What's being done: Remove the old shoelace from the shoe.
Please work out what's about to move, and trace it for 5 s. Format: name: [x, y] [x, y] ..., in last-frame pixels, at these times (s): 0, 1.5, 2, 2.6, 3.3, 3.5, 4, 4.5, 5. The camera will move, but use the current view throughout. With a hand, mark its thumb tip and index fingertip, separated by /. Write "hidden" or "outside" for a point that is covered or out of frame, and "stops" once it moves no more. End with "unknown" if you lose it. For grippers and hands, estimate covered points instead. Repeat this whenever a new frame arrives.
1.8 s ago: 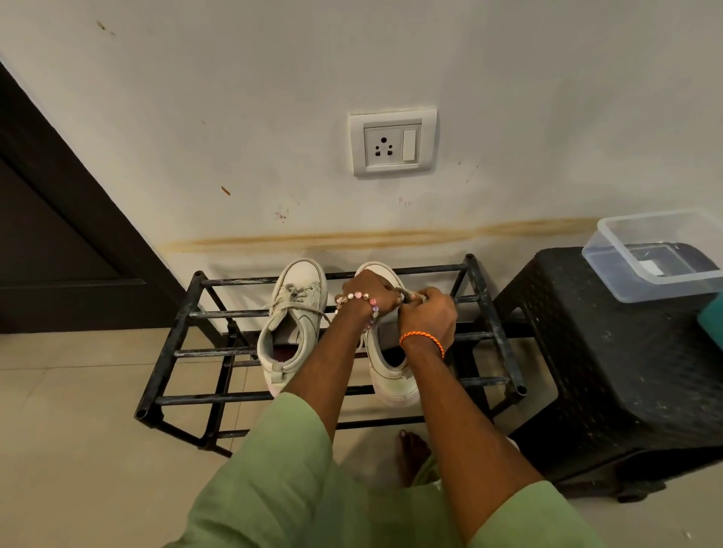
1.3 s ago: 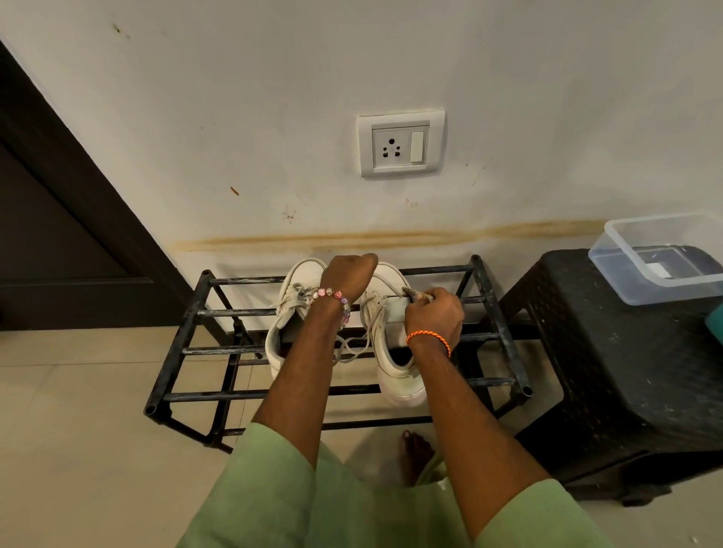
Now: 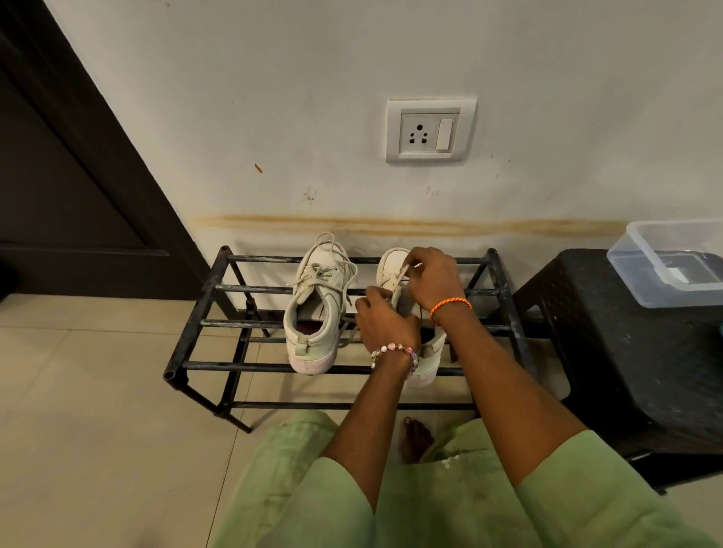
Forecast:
off-white shoelace: [399, 279] [402, 275] [410, 264] [404, 277] [419, 252] [406, 276] [420, 281] [406, 275] [416, 280]
right hand: [415, 268]/[406, 266] [408, 267]/[409, 260] [422, 265]/[409, 257] [410, 276]/[416, 265] [421, 228]/[424, 229] [408, 271]/[411, 262] [423, 282]/[426, 273] [403, 272]/[407, 261] [416, 277]/[420, 274]

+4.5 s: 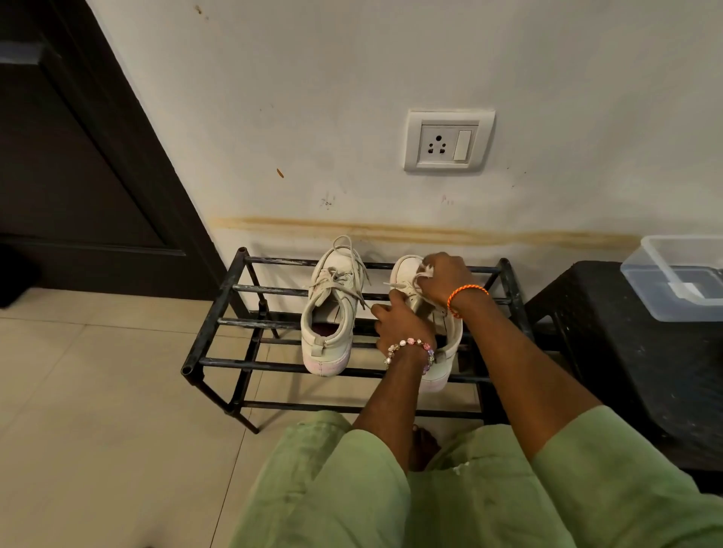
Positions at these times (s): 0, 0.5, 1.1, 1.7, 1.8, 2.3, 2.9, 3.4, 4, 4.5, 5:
off-white shoelace: [420, 280] [430, 285] [462, 282] [454, 243] [463, 231] [572, 238] outside [716, 340] [686, 353] stops
left hand: [427, 315]/[405, 298] [423, 319]/[406, 300] [424, 305]/[404, 292] [459, 211]/[465, 205] [481, 203]/[481, 186] [494, 319]/[521, 282] [648, 310]/[646, 316] [709, 350]/[706, 343] [651, 361]/[649, 356] [536, 324]/[526, 328] [358, 333]/[334, 320]
right hand: [417, 277]/[421, 267] [430, 282]/[434, 280] [467, 250]/[466, 259] [431, 255]/[432, 250] [450, 228]/[458, 253] [587, 188]/[596, 232] outside outside [708, 379]/[716, 350] [566, 318]/[557, 335] [406, 348]/[425, 342]

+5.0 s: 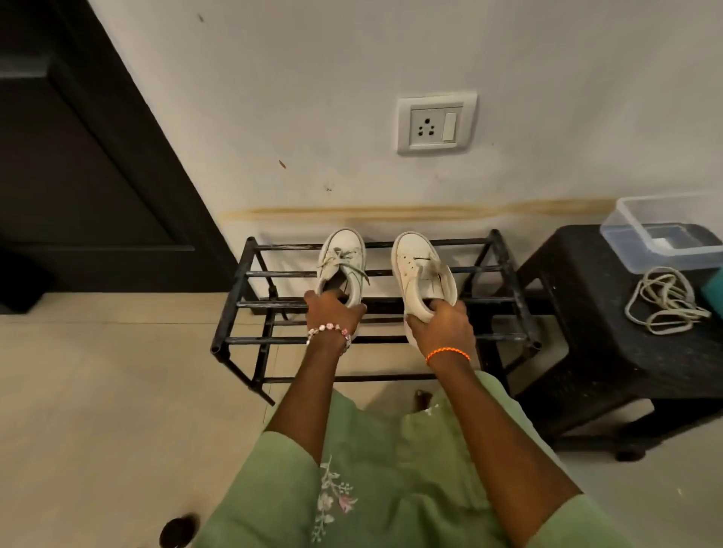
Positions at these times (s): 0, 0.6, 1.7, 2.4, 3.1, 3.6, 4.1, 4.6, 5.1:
white sneaker: [425, 287] [442, 273] [447, 282] stops
white sneaker: [340, 280] [372, 286] [377, 288] stops
off-white shoelace: [342, 262] [373, 267] [381, 272] [378, 272] [383, 267] [389, 265] [337, 248] [372, 265] [373, 265]
left hand: [366, 305]/[343, 295] [380, 289]/[362, 286] [378, 276]/[375, 269] [369, 283]/[351, 262] [369, 284]/[358, 273] [373, 270]/[379, 265] [292, 190]/[295, 187] [379, 273]/[385, 266] [384, 275]/[379, 266]
right hand: [410, 314]/[426, 308] [427, 285]/[433, 273] [399, 239]/[387, 235] [383, 266]/[390, 268] [386, 242]/[385, 252] [405, 200]/[404, 216] [402, 258]/[395, 260] [392, 272]/[392, 273] [394, 272]/[396, 272]

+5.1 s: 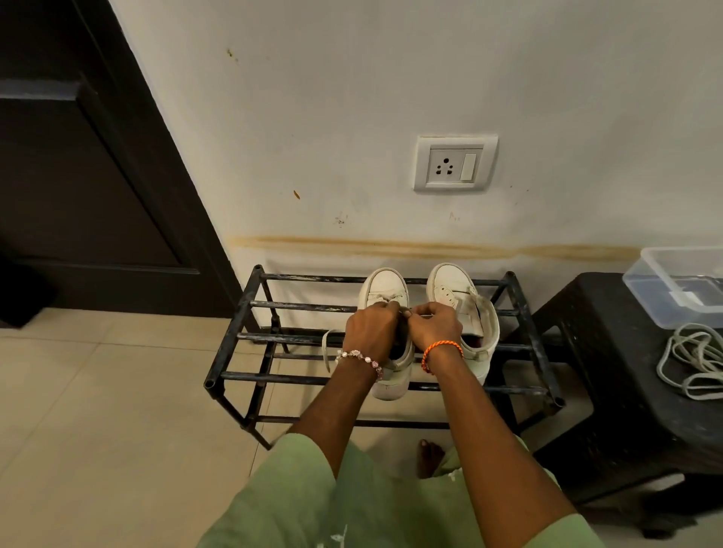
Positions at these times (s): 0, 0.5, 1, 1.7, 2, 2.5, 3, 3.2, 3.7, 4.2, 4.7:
left hand: [396, 314]/[391, 304] [375, 298]/[374, 298] [401, 311]/[400, 303] [386, 295]/[386, 288] [396, 308]/[391, 303] [400, 316]/[397, 316] [387, 286]/[391, 285] [398, 314]/[397, 310] [405, 315]/[398, 316] [396, 313]/[389, 314] [374, 299]/[374, 300]
right hand: [407, 311]/[410, 311] [408, 313]/[410, 316] [414, 316]/[412, 327] [411, 318]/[414, 323] stops

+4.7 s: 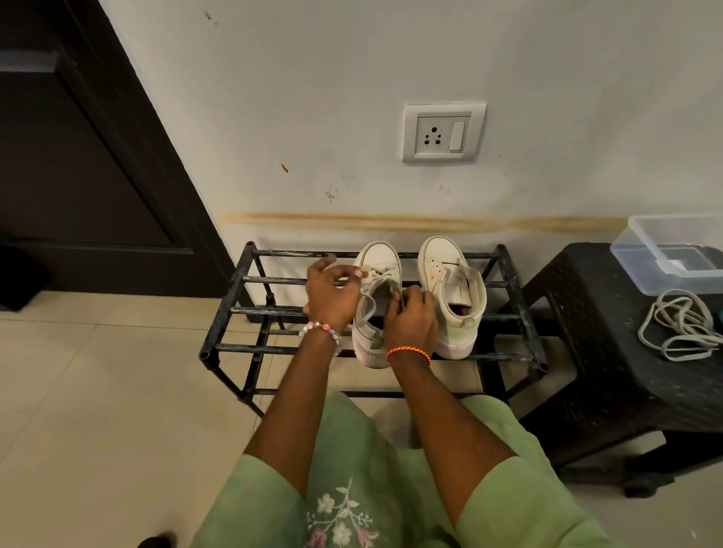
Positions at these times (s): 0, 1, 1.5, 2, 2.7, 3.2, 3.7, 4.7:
off-white shoelace: [371, 280] [371, 280] [380, 276] [374, 278] [376, 276] [373, 269] [374, 280] [386, 269]
left hand: [361, 270]/[361, 271] [366, 294]/[361, 284] [361, 296]/[360, 282] [363, 295]/[360, 282] [364, 298]/[358, 291] [362, 297]/[358, 287] stops
right hand: [398, 294]/[404, 297] [383, 280]/[384, 281] [404, 273]/[385, 264] [380, 285]/[376, 279] [375, 290]/[375, 285] [385, 249]/[387, 250] [378, 290]/[377, 285] [412, 261]/[406, 260]

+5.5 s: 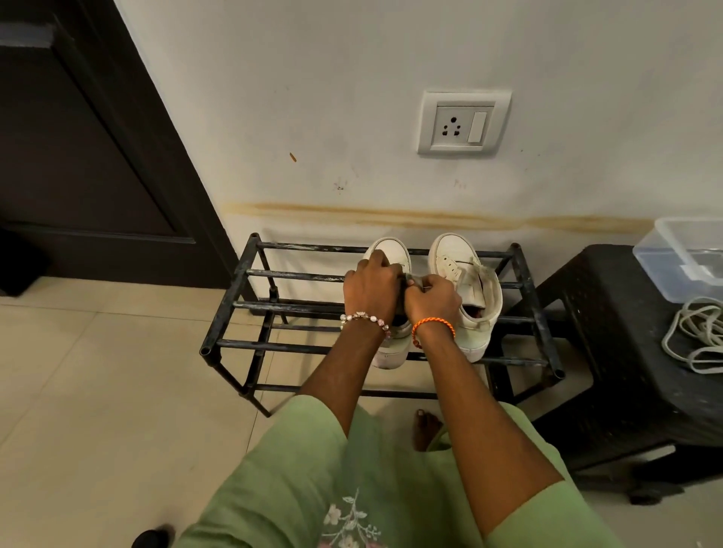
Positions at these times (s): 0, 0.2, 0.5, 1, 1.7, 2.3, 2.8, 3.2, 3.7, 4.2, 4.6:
off-white shoelace: [398, 273] [399, 274] [396, 275] [391, 271] [393, 277] [393, 256] [395, 274] [397, 269] [396, 276] [381, 272] [397, 277]
left hand: [395, 273]/[390, 269] [394, 271]/[385, 263] [395, 277]/[393, 268] [374, 259]/[376, 262] [391, 280]/[391, 268] [388, 239]/[392, 237] [399, 279]/[399, 276] [402, 263]/[402, 262] [398, 279]/[398, 276] [402, 274]/[401, 275] [398, 281]/[396, 276]

